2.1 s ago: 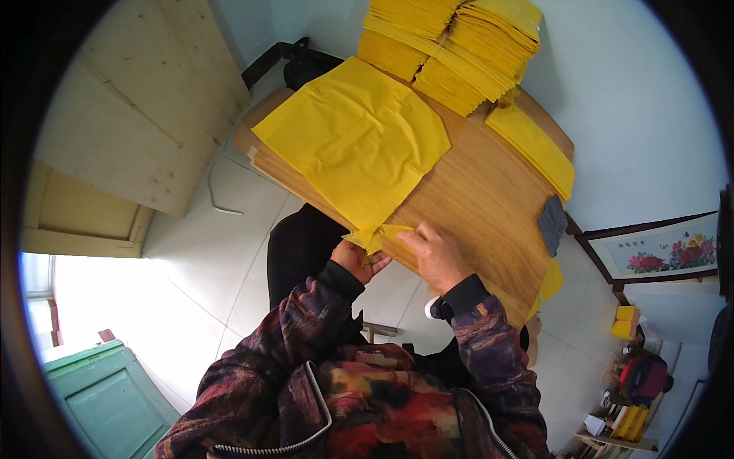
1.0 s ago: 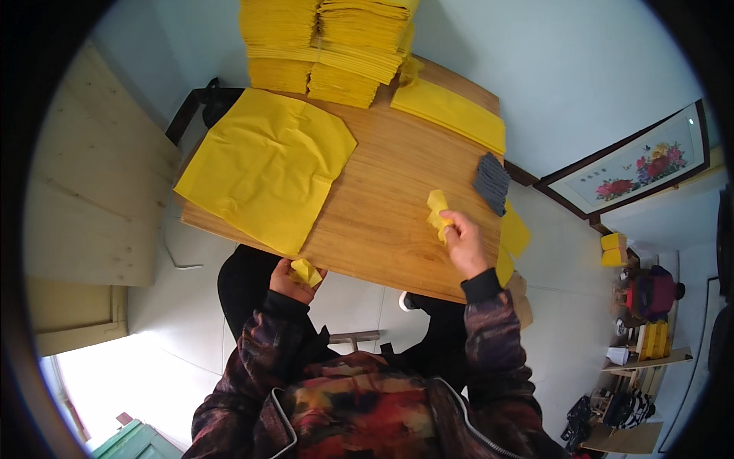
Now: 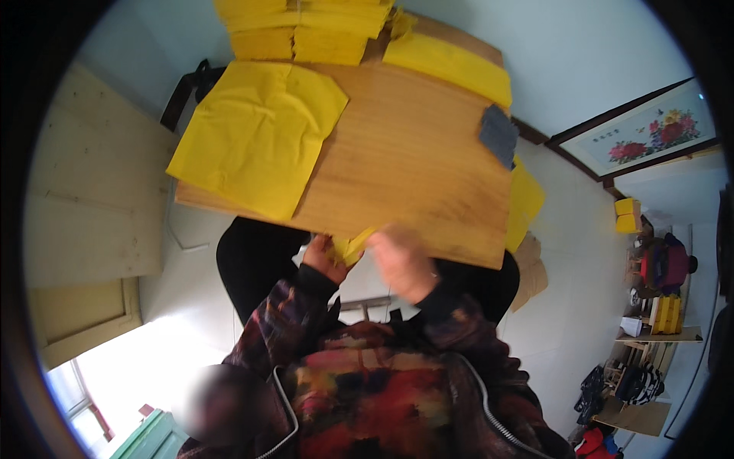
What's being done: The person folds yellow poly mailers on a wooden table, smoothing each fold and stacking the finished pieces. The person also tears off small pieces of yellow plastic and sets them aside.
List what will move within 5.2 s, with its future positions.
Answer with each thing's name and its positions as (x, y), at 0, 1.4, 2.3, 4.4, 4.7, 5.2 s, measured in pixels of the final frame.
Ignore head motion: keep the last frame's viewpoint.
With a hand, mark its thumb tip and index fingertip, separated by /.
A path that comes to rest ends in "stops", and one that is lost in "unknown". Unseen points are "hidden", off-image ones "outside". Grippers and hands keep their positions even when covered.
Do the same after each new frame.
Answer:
bunch of yellow plastic scraps: (401, 24) (401, 24) (401, 24) (377, 169) (380, 171) (382, 172)
small torn yellow plastic pieces: (349, 248) (356, 191) (362, 155) hidden hidden hidden
left hand: (325, 228)/(345, 224) (345, 183)/(357, 194) (355, 141)/(364, 148) (421, 208)/(413, 169) (415, 184)/(406, 159) (390, 195)/(407, 181)
right hand: (381, 246)/(377, 242) (390, 241)/(390, 233) (453, 120)/(452, 119) (428, 217)/(429, 197) (404, 241)/(411, 213) (389, 237)/(390, 224)

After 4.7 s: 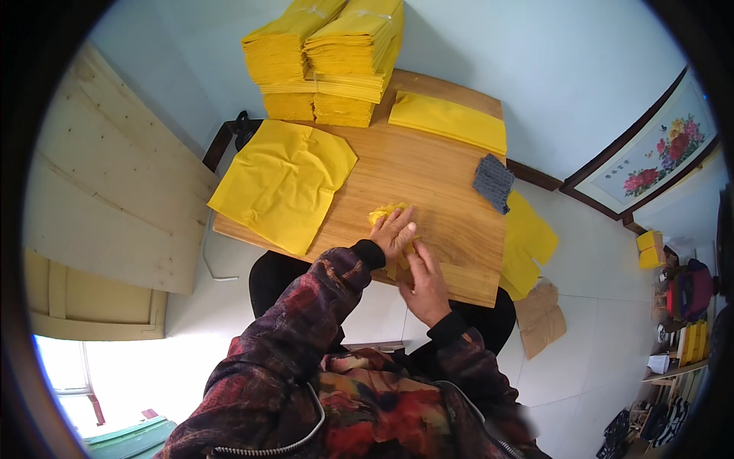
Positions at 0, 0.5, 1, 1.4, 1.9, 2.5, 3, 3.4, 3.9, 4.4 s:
left hand: (414, 229)/(410, 209) (391, 240)/(406, 227) (387, 249)/(399, 230) (390, 263)/(398, 244) (390, 239)/(388, 228) (388, 238)/(386, 235) (388, 239)/(386, 233) (391, 239)/(385, 234) (379, 236)/(383, 225) (387, 237)/(387, 226)
right hand: (403, 280)/(408, 255) (390, 276)/(391, 264) (398, 252)/(400, 249) (398, 240)/(399, 239) (402, 247)/(398, 242) (419, 259)/(413, 247) (400, 230)/(402, 228) (406, 217)/(406, 215) (398, 227)/(399, 225) (406, 222)/(408, 208)

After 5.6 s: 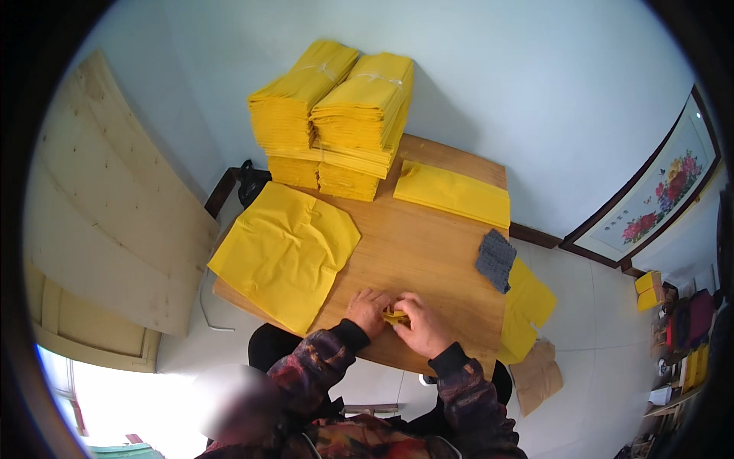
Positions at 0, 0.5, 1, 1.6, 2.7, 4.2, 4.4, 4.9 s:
square yellow poly mailer: hidden hidden hidden (517, 309) (518, 306) (546, 299) (571, 298) (599, 320)
bunch of yellow plastic scraps: (396, 316) (423, 228) (410, 145) (414, 150) stops
left hand: (387, 314)/(391, 303) (356, 332)/(360, 321) (357, 355)/(354, 345) (349, 341)/(354, 328) (387, 382)/(400, 355) (451, 377)/(456, 342) (477, 373)/(477, 336) (539, 307)/(530, 294)
right hand: (398, 323)/(399, 310) (433, 236)/(436, 228) (408, 151)/(417, 150) (532, 357)/(534, 356) (473, 322)/(478, 315) (556, 311)/(552, 311) (589, 308)/(585, 303) (642, 328)/(635, 312)

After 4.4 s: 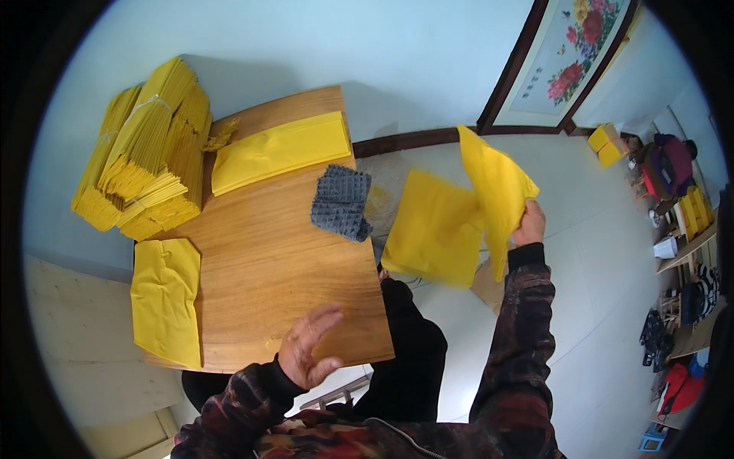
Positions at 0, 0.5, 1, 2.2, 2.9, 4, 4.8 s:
square yellow poly mailer: (498, 193) (489, 264) (184, 374) (168, 396) (141, 314) (174, 305) (173, 302)
left hand: (344, 366)/(337, 316) (362, 270)/(379, 237) (198, 370)/(225, 344) (145, 411)/(158, 387) (117, 303)/(115, 278) (147, 305)/(145, 295) (153, 328)/(147, 317)
right hand: (527, 197)/(520, 193) (592, 265)/(561, 232) (190, 432)/(155, 405) (205, 366)/(198, 340) (181, 306)/(175, 285) (203, 289)/(203, 275) (203, 292)/(210, 263)

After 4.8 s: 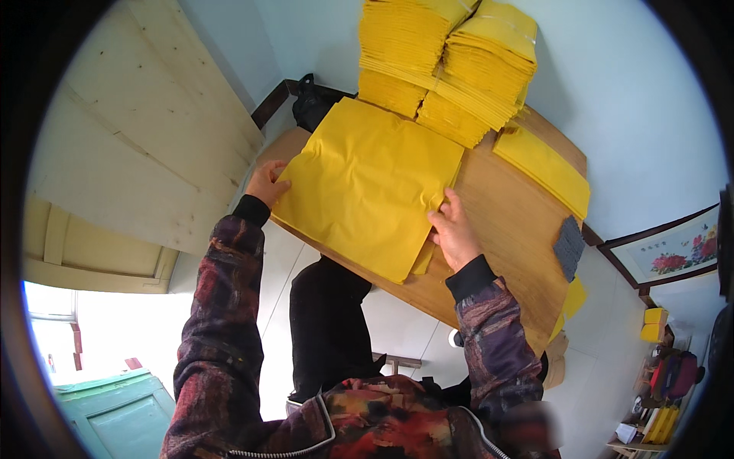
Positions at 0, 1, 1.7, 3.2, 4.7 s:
left hand: (287, 183)/(284, 166) (385, 316)/(392, 309) (397, 320)/(400, 317) (324, 172)/(310, 151) (382, 280)/(386, 262)
right hand: (430, 212)/(443, 191) (543, 284)/(555, 272) (535, 248)/(537, 239) (431, 278)/(439, 248) (436, 275)/(434, 258)

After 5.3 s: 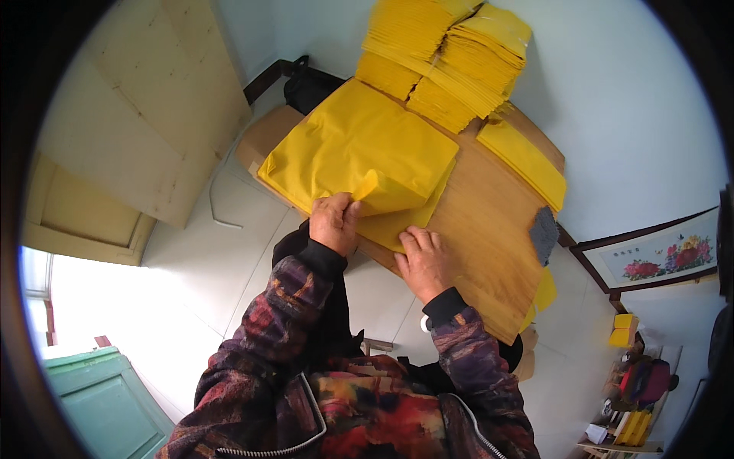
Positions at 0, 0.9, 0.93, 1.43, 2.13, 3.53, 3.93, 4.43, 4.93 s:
yellow plastic sheet with trimmed corners: (396, 225) (435, 212) (441, 214) (516, 241) (548, 209) (355, 173) (355, 171) stops
square yellow poly mailer: (358, 147) (361, 125) (363, 127) (374, 152) (395, 109) stops
left hand: (359, 207)/(352, 203) (328, 163)/(324, 157) (334, 172)/(330, 164) (363, 233)/(365, 219) (427, 252)/(454, 261) (386, 231)/(388, 226) (391, 234)/(393, 231) (392, 231)/(393, 231) (392, 237)/(393, 233)
right hand: (400, 255)/(403, 236) (486, 281)/(486, 275) (495, 285)/(495, 278) (589, 262)/(588, 257) (654, 125)/(647, 119) (418, 230)/(418, 226) (417, 231)/(422, 229) stops

